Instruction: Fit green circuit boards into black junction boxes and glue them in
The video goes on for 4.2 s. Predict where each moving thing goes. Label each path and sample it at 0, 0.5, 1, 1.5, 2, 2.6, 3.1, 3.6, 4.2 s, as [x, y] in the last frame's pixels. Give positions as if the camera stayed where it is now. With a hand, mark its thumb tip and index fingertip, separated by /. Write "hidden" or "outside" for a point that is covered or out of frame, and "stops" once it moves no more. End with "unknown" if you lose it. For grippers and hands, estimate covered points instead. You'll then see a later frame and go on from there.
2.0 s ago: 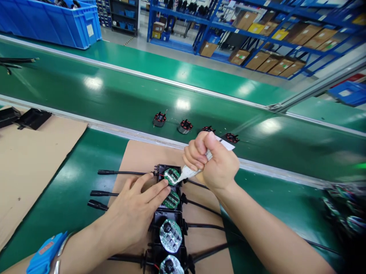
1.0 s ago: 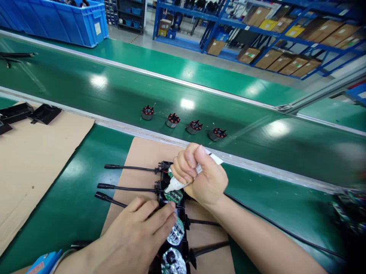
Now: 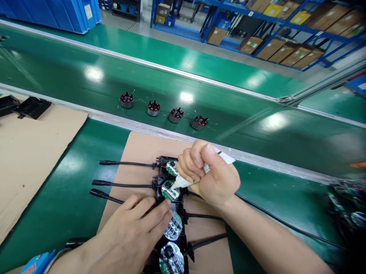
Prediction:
white glue tube: [201, 170] [216, 220] [212, 245] [222, 243] outside outside outside hidden hidden
left hand: [163, 243]/[173, 213] [154, 270]/[174, 254] outside/[172, 252] outside/[170, 252] outside outside outside outside outside
right hand: [207, 142]/[202, 169] [240, 187]/[227, 220] [223, 218]/[219, 252] [239, 219]/[230, 249] unknown

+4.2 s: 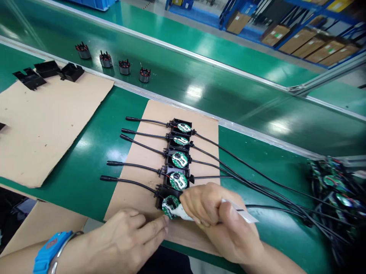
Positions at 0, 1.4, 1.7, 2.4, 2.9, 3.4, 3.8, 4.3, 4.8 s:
white glue tube: [212, 214] [216, 240] [237, 165] [276, 151] stops
round green circuit board with cables: [171, 206] hidden hidden [171, 206] [173, 200] [169, 196] [168, 196] [172, 197] [171, 195]
left hand: [146, 241]/[167, 230] [236, 246]/[221, 220] [243, 218]/[230, 194] [149, 196]/[154, 198] [154, 199]/[155, 202] [160, 198]/[163, 201] [153, 201]/[160, 197] [162, 214]/[173, 211] [156, 214]/[181, 207]
right hand: [232, 204]/[217, 226] outside [253, 176]/[260, 157] [205, 211]/[199, 210] [206, 232]/[197, 237] [185, 223]/[171, 196] [184, 227]/[171, 199] [196, 225]/[187, 214] [199, 209]/[196, 219]

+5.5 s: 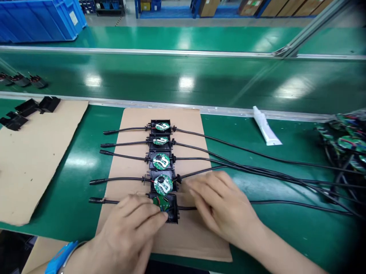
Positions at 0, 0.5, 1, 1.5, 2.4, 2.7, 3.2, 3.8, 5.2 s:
round green circuit board with cables: [163, 184] [170, 190] [164, 184] [161, 178] stops
left hand: [147, 221]/[168, 209] [136, 186]/[141, 189] [145, 180]/[145, 187] [145, 179]/[151, 180] [141, 197]/[154, 179] [143, 198]/[154, 178] [154, 192]/[164, 191] [154, 195]/[169, 189] [140, 158]/[143, 159]
right hand: [192, 193]/[183, 186] [190, 185]/[186, 184] [195, 208]/[185, 216] [174, 198]/[162, 181] [171, 198]/[161, 179] [177, 198]/[167, 188] [180, 181]/[180, 189] [182, 181]/[183, 191] [184, 167]/[174, 164]

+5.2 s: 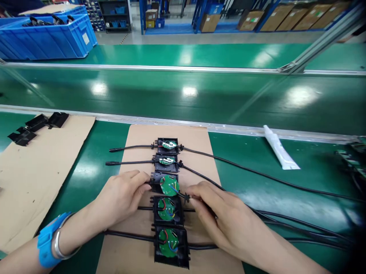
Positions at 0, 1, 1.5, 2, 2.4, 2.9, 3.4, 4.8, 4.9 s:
round green circuit board with cables: [170, 185] [164, 181] [166, 179] [166, 181] [168, 179] [169, 182] [166, 200] stops
black junction box: [166, 183] [165, 181] [166, 181] [168, 183] [168, 182] [170, 185] [167, 201] stops
left hand: [146, 182]/[149, 183] [149, 180]/[149, 187] [155, 187]/[162, 186] [159, 194]/[167, 194] [159, 197]/[176, 185] [158, 193]/[176, 183] [150, 176]/[160, 171] [150, 161]/[151, 166] [148, 162]/[151, 165]
right hand: [194, 199]/[183, 195] [173, 194]/[167, 185] [179, 196]/[171, 188] [184, 186]/[184, 194] [186, 186]/[187, 195] [185, 184]/[182, 188] [188, 175]/[183, 172] [172, 174]/[169, 172] [172, 174]/[169, 173]

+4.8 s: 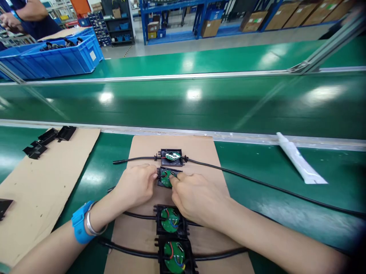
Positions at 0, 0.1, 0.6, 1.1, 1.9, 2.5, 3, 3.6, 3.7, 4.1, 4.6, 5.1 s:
round green circuit board with cables: [167, 178] [167, 178] [168, 178] [170, 181] [172, 181] [172, 181] [173, 180] [175, 181] [176, 180] [169, 188] stops
black junction box: [169, 178] [169, 178] [169, 177] [172, 180] [172, 181] [174, 181] [175, 181] [176, 182] [176, 180] [170, 188] stops
left hand: [152, 174]/[153, 179] [151, 176]/[154, 179] [150, 189]/[162, 173] [157, 194]/[166, 182] [162, 194]/[171, 191] [162, 195]/[171, 192] [161, 194]/[180, 184] [158, 192]/[181, 180] [158, 193]/[181, 182] [151, 161]/[154, 156] [158, 156]/[156, 157] [159, 155]/[158, 155]
right hand: [176, 189]/[173, 186] [176, 189]/[173, 187] [175, 189]/[173, 188] [179, 194]/[177, 195] [188, 188]/[187, 192] [188, 179]/[191, 188] [195, 184]/[192, 185] [190, 182]/[185, 185] [190, 182]/[185, 187] [191, 162]/[188, 156] [185, 157]/[182, 160] [176, 160]/[178, 166]

